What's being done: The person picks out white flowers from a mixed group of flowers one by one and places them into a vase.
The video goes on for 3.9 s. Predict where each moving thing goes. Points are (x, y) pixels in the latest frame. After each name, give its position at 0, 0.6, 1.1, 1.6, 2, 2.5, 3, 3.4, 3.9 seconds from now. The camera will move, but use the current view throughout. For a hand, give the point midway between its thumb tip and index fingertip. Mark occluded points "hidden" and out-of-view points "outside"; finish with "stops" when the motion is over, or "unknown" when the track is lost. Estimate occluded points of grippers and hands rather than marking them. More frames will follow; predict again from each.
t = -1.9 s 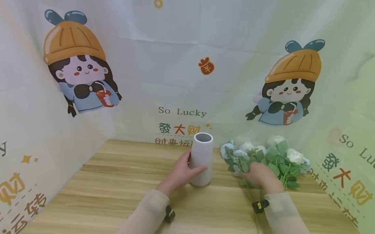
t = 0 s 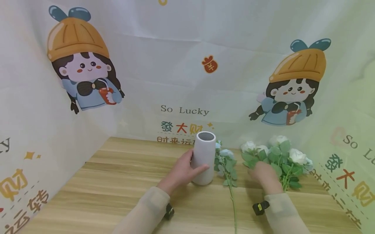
white rose with stem: (253, 159) (250, 161) (251, 161) (248, 156) (245, 150) (244, 133) (241, 121) (233, 114) (233, 104)
right hand: (243, 169) (248, 173) (248, 172) (245, 170) (245, 166) (242, 150) (235, 141) (230, 135) (226, 125)

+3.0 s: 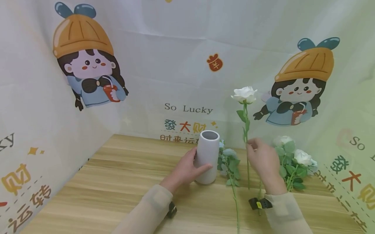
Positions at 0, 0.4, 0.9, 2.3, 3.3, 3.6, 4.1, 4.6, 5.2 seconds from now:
white rose with stem: (246, 121) (238, 114) (238, 103) (242, 117) (225, 116) (224, 116) (222, 116) (222, 117) (213, 129)
right hand: (239, 141) (234, 134) (230, 124) (218, 127) (213, 133) (213, 133) (213, 134) (212, 133) (208, 134)

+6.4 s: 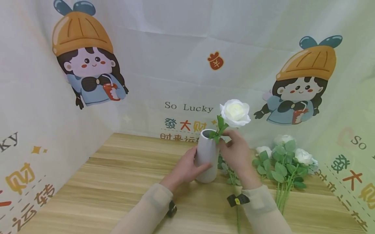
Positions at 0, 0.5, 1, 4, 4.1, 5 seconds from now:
cream white rose with stem: (266, 163) (266, 163) (266, 163) (254, 164) (254, 164) (252, 162)
right hand: (214, 135) (220, 138) (231, 144) (246, 172) unknown

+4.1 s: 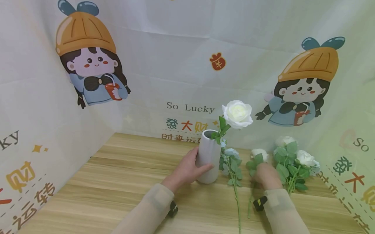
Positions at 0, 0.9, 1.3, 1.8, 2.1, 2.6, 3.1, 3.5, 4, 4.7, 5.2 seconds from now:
cream white rose with stem: (256, 165) (253, 162) (257, 163) (255, 153) (252, 145) (254, 127) (257, 115) (264, 110) (272, 107) (290, 113) (296, 117)

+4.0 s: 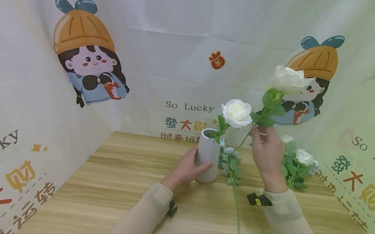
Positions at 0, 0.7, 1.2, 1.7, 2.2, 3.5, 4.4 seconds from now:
cream white rose with stem: (271, 106) (289, 113) (295, 116) (287, 115) (264, 111) (234, 117) (229, 122)
right hand: (246, 125) (250, 120) (250, 121) (243, 121) (228, 123) (222, 125) (217, 132)

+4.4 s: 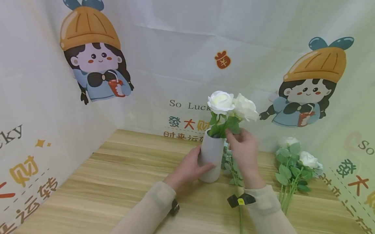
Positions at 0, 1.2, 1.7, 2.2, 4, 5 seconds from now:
white rose with leafy stem: (289, 155) (289, 155) (289, 155) (289, 155) hidden (249, 163)
white rose with stem: (304, 169) (304, 169) (304, 169) (304, 169) hidden (277, 167)
right hand: (221, 132) (221, 134) (225, 139) (236, 146) unknown

